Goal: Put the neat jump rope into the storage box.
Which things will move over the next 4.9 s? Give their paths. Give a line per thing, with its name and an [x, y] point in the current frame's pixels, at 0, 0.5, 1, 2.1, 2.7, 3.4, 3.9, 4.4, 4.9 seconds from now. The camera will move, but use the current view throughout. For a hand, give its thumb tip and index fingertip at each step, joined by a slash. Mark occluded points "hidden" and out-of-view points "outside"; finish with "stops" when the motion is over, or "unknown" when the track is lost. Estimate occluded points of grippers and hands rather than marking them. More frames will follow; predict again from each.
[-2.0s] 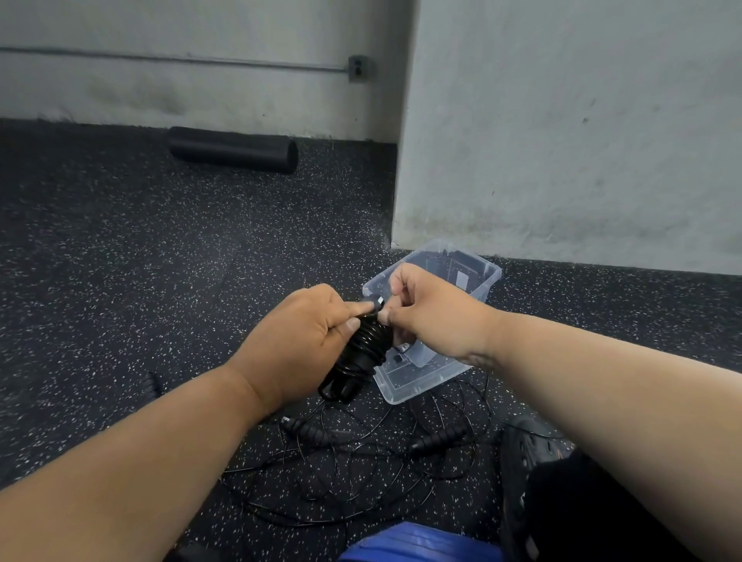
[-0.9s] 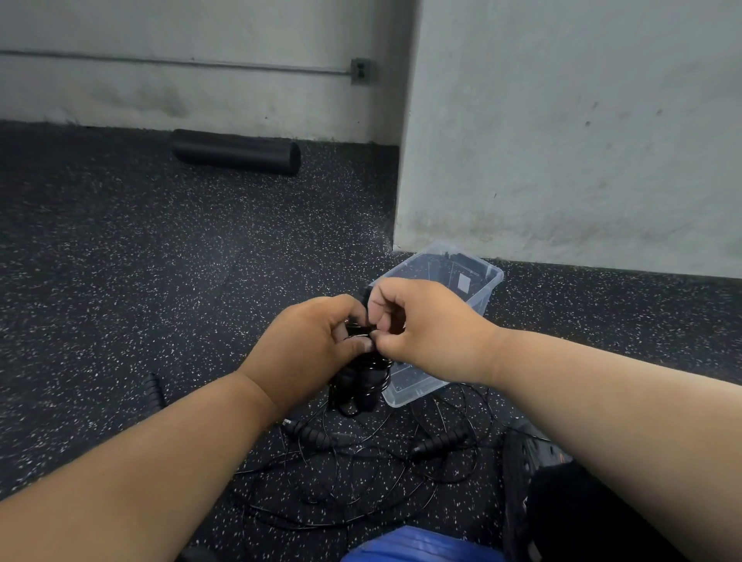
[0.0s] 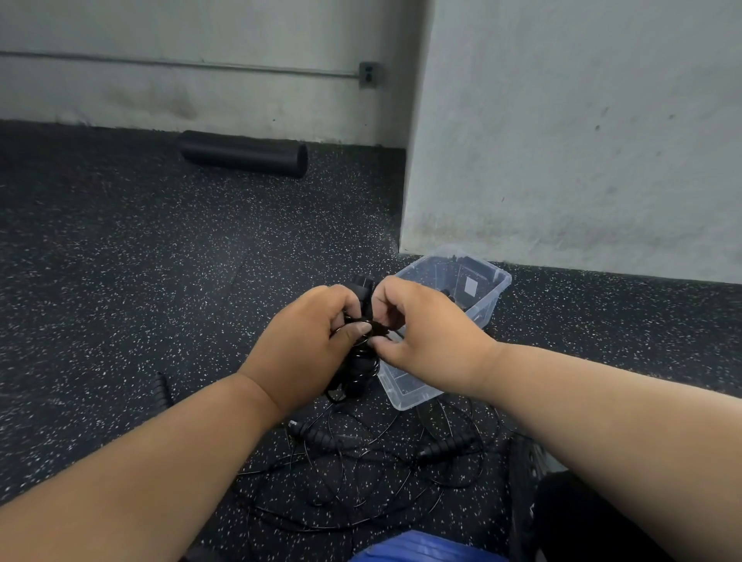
bundled black jump rope: [361, 353] [364, 338] [364, 326] [362, 335] [366, 343] [365, 316] [357, 326] [363, 321] [358, 342]
left hand: [365, 324]/[353, 327] [363, 333]/[370, 308] [365, 318]/[362, 286] [352, 312]/[342, 316] [361, 321]/[351, 325] [358, 304]/[349, 300] [365, 316]/[340, 312] [354, 303]/[353, 313] [354, 327]/[344, 335]
right hand: [372, 337]/[382, 321] [381, 326]/[389, 322] [382, 321]/[383, 312] [377, 302]/[368, 306] [378, 315]/[371, 312] [379, 294]/[381, 300] [361, 301]/[353, 306] [368, 305]/[358, 305] [359, 316]/[353, 321]

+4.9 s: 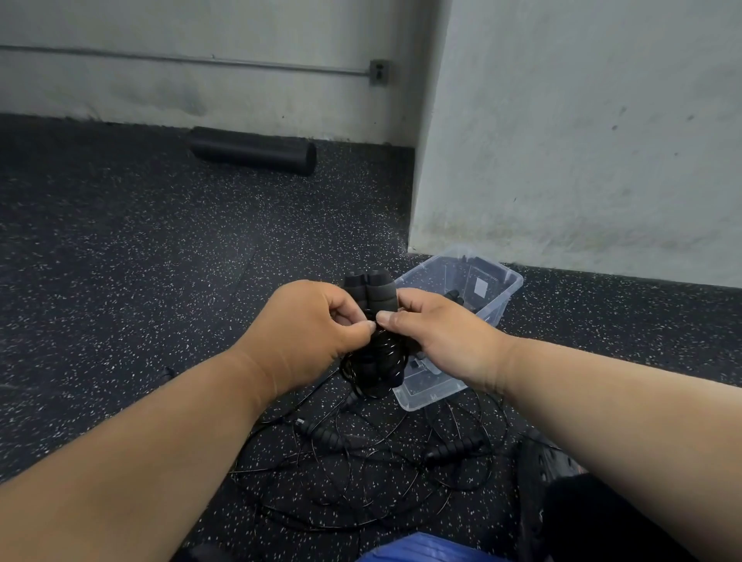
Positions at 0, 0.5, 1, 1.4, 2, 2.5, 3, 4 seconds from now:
bundled black jump rope: [376, 342] [376, 352] [376, 345] [389, 352] [407, 363] [389, 357] [382, 360] [404, 263]
left hand: [371, 326]/[361, 334] [363, 329]/[350, 338] [351, 307]/[344, 318] [364, 325]/[373, 304] [372, 323]/[364, 331] [355, 301]/[356, 312] [354, 309]/[352, 311] [390, 330]/[375, 309]
right hand: [377, 315]/[369, 321] [375, 326]/[373, 327] [373, 324]/[367, 328] [384, 328]/[376, 329] [372, 336]/[366, 317] [367, 317]/[354, 317] [367, 331]/[359, 329] [408, 278]/[398, 295]

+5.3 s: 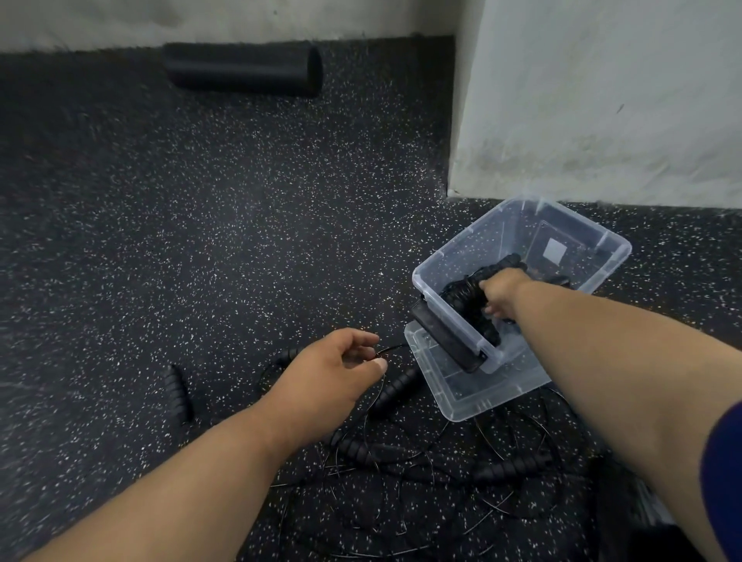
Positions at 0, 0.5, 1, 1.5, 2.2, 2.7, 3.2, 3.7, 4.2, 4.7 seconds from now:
bundled black jump rope: [468, 291] [348, 269] stops
clear plastic storage box: [517, 272] [517, 272] [517, 272] [517, 274] [496, 273] [381, 259] [368, 253] [367, 260] stops
clear plastic box lid: [487, 365] [487, 365] [487, 365] [487, 365] [487, 365] [487, 365] [487, 365] [487, 365] [487, 365] [497, 344]
left hand: [383, 357]/[380, 337] [375, 359]/[373, 339] [377, 392]/[374, 373] [377, 391]/[373, 373] [373, 386]/[368, 366] [355, 370]/[351, 351] [350, 371]/[347, 351] [346, 372]/[343, 351] [350, 373]/[348, 353] [354, 372]/[351, 352]
right hand: [483, 288]/[488, 292] [470, 259]/[481, 262] [438, 389]/[437, 382] [496, 353]/[496, 377] [488, 325]/[486, 337] [403, 296]/[405, 305] [381, 302]/[393, 299] [432, 333]/[437, 338] [453, 425]/[454, 401] [472, 409]/[464, 407]

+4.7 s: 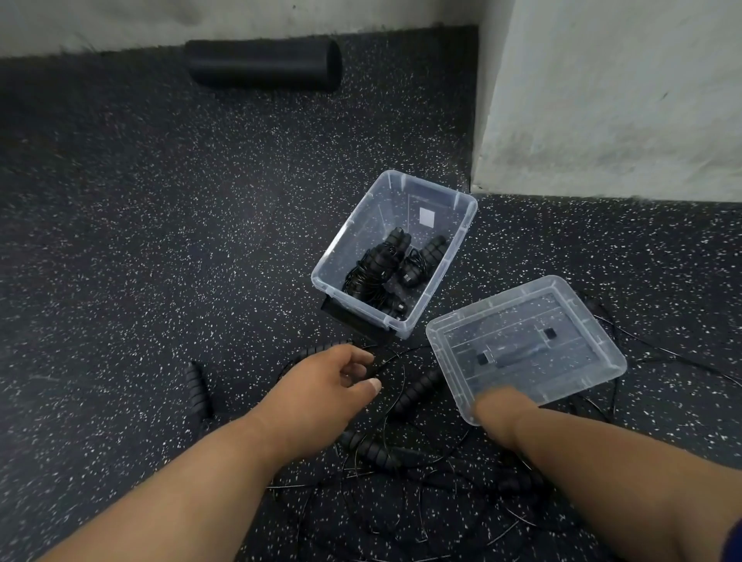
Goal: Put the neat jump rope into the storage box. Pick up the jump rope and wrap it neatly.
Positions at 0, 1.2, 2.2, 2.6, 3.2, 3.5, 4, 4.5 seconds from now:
clear plastic box lid: [525, 349] [559, 266] [444, 242] [433, 236] stops
left hand: [378, 376]/[375, 355] [379, 410]/[372, 377] [364, 398]/[362, 370] [366, 397]/[362, 369] [375, 397]/[371, 368] [374, 393]/[370, 367] [366, 389]/[363, 366] [366, 396]/[363, 372]
right hand: [497, 416]/[487, 412] [545, 330]/[517, 316] [505, 275]/[525, 256] [490, 266]/[483, 274] [461, 427]/[446, 393] [462, 409]/[441, 391] [444, 416]/[432, 397] [446, 425]/[437, 413]

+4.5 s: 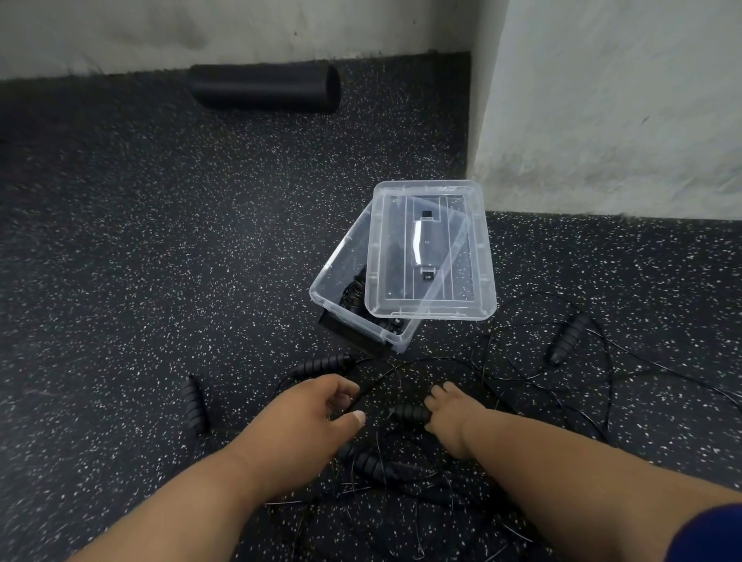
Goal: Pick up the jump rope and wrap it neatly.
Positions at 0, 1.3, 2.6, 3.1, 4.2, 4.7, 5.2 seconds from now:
loose black jump rope: [413, 414] [474, 536] [466, 470] outside outside outside [349, 456]
left hand: [363, 408]/[360, 384] [454, 553]/outside [405, 420]/[417, 520] outside outside/[501, 488] outside/[530, 523] [335, 456]/[441, 490]

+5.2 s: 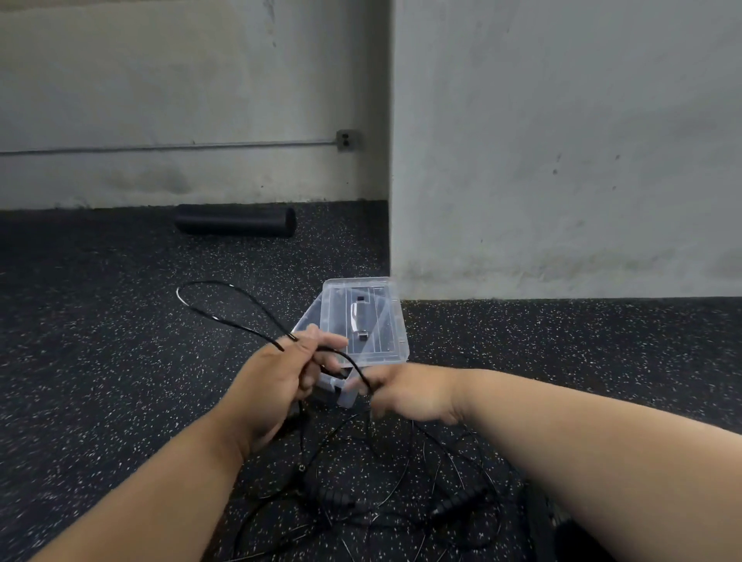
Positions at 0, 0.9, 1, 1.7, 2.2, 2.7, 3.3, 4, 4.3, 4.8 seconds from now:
loose black jump rope: [315, 349] [318, 372] [316, 374] [348, 373] [326, 377] [332, 355] [329, 342] [359, 355] [363, 353] [350, 367]
left hand: [312, 328]/[346, 344] [315, 330]/[348, 350] [307, 325]/[340, 341] [358, 383]/[371, 420] [327, 335]/[350, 361] [305, 329]/[335, 348] [339, 351]/[348, 386] [315, 310]/[349, 318] [362, 363]/[384, 382] [331, 309]/[348, 324]
right hand: [371, 409]/[347, 401] [351, 452]/[330, 447] [344, 427]/[346, 456] [392, 240]/[368, 283] [349, 424]/[348, 445] [342, 359]/[346, 386] [402, 250]/[393, 251] [357, 329]/[362, 363] [374, 262]/[357, 285] [351, 413]/[345, 415]

